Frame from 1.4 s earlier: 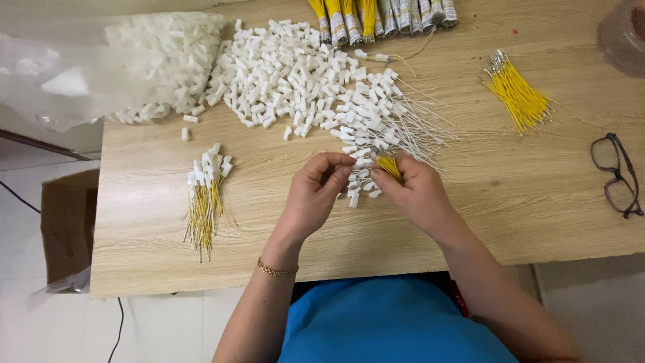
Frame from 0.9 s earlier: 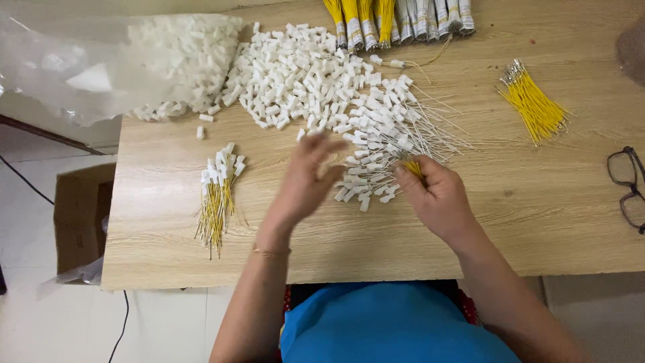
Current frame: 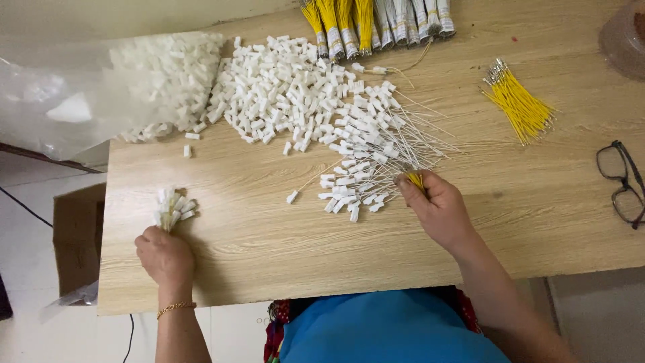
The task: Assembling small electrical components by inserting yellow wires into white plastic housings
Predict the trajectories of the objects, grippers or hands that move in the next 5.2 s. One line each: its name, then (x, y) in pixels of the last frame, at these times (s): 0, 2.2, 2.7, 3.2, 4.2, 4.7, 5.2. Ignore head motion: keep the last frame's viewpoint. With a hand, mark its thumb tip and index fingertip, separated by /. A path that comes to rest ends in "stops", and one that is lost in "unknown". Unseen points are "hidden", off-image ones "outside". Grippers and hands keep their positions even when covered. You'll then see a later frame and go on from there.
bunch of yellow wires: (415, 180) (430, 175) (445, 183) (459, 189) (463, 175) (435, 170) (440, 175)
white connector with wire leads: (292, 197) (292, 197) (292, 197) (292, 197) (349, 181) (397, 167) (386, 165)
right hand: (402, 180)/(405, 197) (415, 181)/(414, 184) (432, 187)/(427, 190) (446, 191)/(454, 204) (443, 175)/(444, 187) (423, 171)/(424, 164) (421, 177)/(429, 175)

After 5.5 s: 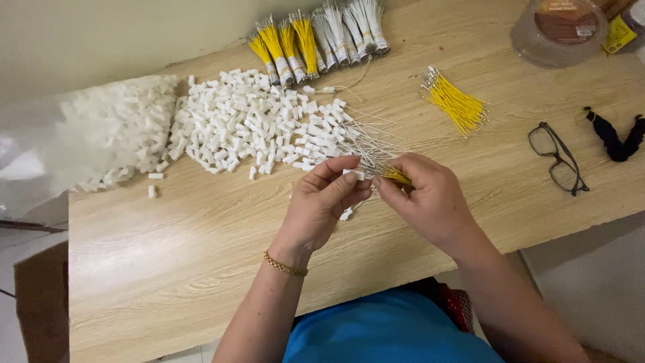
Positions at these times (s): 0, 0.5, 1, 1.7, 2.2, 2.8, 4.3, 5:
bunch of yellow wires: (397, 175) (393, 179) (381, 182) (404, 168) (403, 182) (391, 179) (366, 183) (364, 185)
white connector with wire leads: (354, 174) (358, 179) (351, 180) (264, 199) (212, 210) stops
left hand: (354, 178)/(357, 162) (353, 173)/(359, 164) (361, 173)/(366, 165) (207, 206)/(205, 203) (336, 181)/(331, 171) (330, 188)/(328, 179) (324, 180)/(331, 172) (328, 179)/(334, 174)
right hand: (376, 180)/(382, 177) (383, 182)/(384, 177) (378, 183)/(379, 179) (406, 171)/(397, 184) (395, 178)/(394, 185) (376, 184)/(379, 187) (347, 186)/(350, 179) (355, 186)/(353, 180)

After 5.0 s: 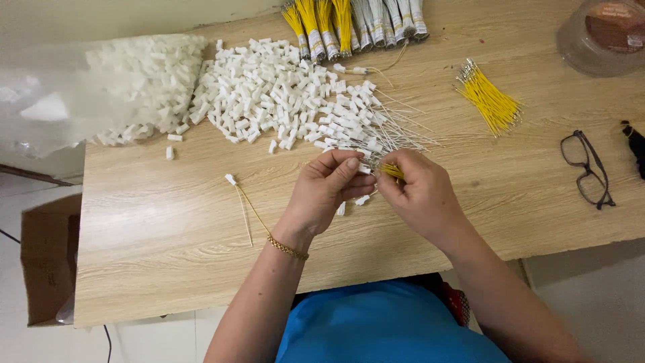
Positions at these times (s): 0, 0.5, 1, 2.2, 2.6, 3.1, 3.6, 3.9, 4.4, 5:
bunch of yellow wires: (392, 171) (448, 138) (410, 159) (386, 158) (397, 163) (409, 163) (400, 166) (401, 167) (399, 174) (392, 175)
white connector with wire leads: (365, 169) (226, 176) hidden (216, 181) stops
white connector with wire leads: hidden hidden hidden (368, 157) (369, 163) (354, 158) (357, 165) (356, 159) (360, 169) (361, 171)
left hand: (354, 161)/(360, 157) (219, 159)/(230, 159) (255, 167)/(247, 156) (367, 162)/(368, 162) (364, 164)/(368, 164) (343, 160)/(348, 149) (348, 165)/(356, 154) (347, 158)/(360, 151) (347, 162)/(359, 161) (350, 164)/(355, 161)
right hand: (382, 170)/(381, 165) (431, 141)/(422, 149) (411, 162)/(408, 172) (383, 163)/(382, 175) (377, 166)/(387, 175) (385, 164)/(391, 161) (383, 168)/(389, 161) (384, 168)/(387, 164) (381, 173)/(381, 166) (382, 177)/(383, 171)

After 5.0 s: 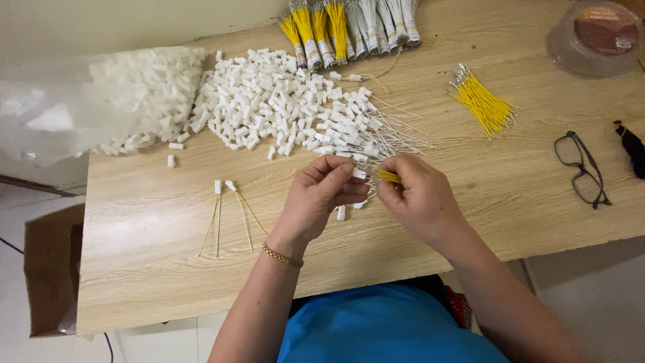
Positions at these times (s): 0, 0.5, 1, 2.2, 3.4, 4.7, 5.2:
bunch of yellow wires: (389, 176) (428, 165) (464, 155) (394, 164) (391, 172) (388, 184) (385, 187)
white connector with wire leads: (359, 173) (319, 172) hidden (222, 179) stops
white connector with wire leads: hidden hidden hidden hidden (350, 176) (357, 182) (359, 186)
left hand: (348, 167)/(353, 164) (306, 168)/(311, 164) (222, 172)/(216, 168) (331, 183)/(334, 173) (345, 160)/(355, 169) (352, 161)/(361, 176) (356, 166)/(363, 181)
right hand: (379, 178)/(380, 173) (371, 169)/(366, 178) (450, 156)/(443, 155) (382, 169)/(382, 172) (379, 178)/(380, 168) (372, 187)/(374, 179) (375, 192)/(375, 186)

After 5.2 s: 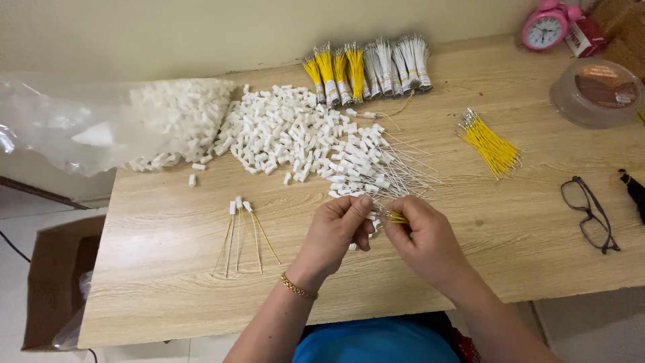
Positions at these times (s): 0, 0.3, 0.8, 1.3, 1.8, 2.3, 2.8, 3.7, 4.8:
bunch of yellow wires: (396, 217) (382, 222) (413, 216) (442, 211) (428, 215) (415, 218) (390, 214) (391, 221) (387, 221)
white connector with wire leads: (371, 215) (363, 217) (312, 219) (266, 220) (225, 222) stops
left hand: (369, 195)/(374, 211) (364, 202)/(367, 217) (280, 203)/(283, 215) (280, 207)/(269, 195) (334, 228)/(331, 213) (346, 225)/(345, 214) (357, 223)/(356, 209) (350, 214)/(354, 206) (353, 215)/(357, 210)
right hand: (386, 222)/(386, 216) (379, 226)/(379, 221) (432, 191)/(420, 197) (422, 205)/(423, 205) (414, 213)/(414, 213) (397, 220)/(398, 220) (370, 218)/(375, 214) (377, 225)/(381, 222) (382, 223)/(384, 218)

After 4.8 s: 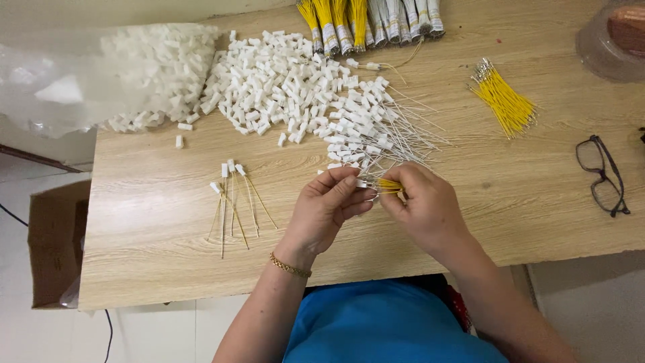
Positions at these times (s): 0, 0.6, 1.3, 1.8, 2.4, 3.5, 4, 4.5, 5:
bunch of yellow wires: (389, 186) (376, 191) (417, 169) (419, 176) (409, 182) (408, 186) (393, 191) (396, 188) (377, 190)
white connector with wire leads: (361, 184) (355, 189) (226, 165) (233, 174) stops
white connector with wire leads: hidden hidden hidden hidden (350, 167) (362, 179) (363, 187) (363, 188) (357, 192)
left hand: (353, 180)/(358, 173) (356, 185)/(360, 180) (236, 167)/(232, 157) (342, 183)/(341, 177) (342, 173)/(344, 165) (358, 176)/(358, 168) (354, 177)/(357, 181) (357, 178)/(359, 181) (351, 183)/(350, 184)
right hand: (384, 188)/(387, 183) (371, 195)/(374, 186) (410, 171)/(408, 181) (405, 177)/(404, 180) (391, 181)/(396, 185) (384, 185)/(387, 184) (376, 194)/(381, 190) (383, 191)/(383, 189) (371, 192)/(371, 194)

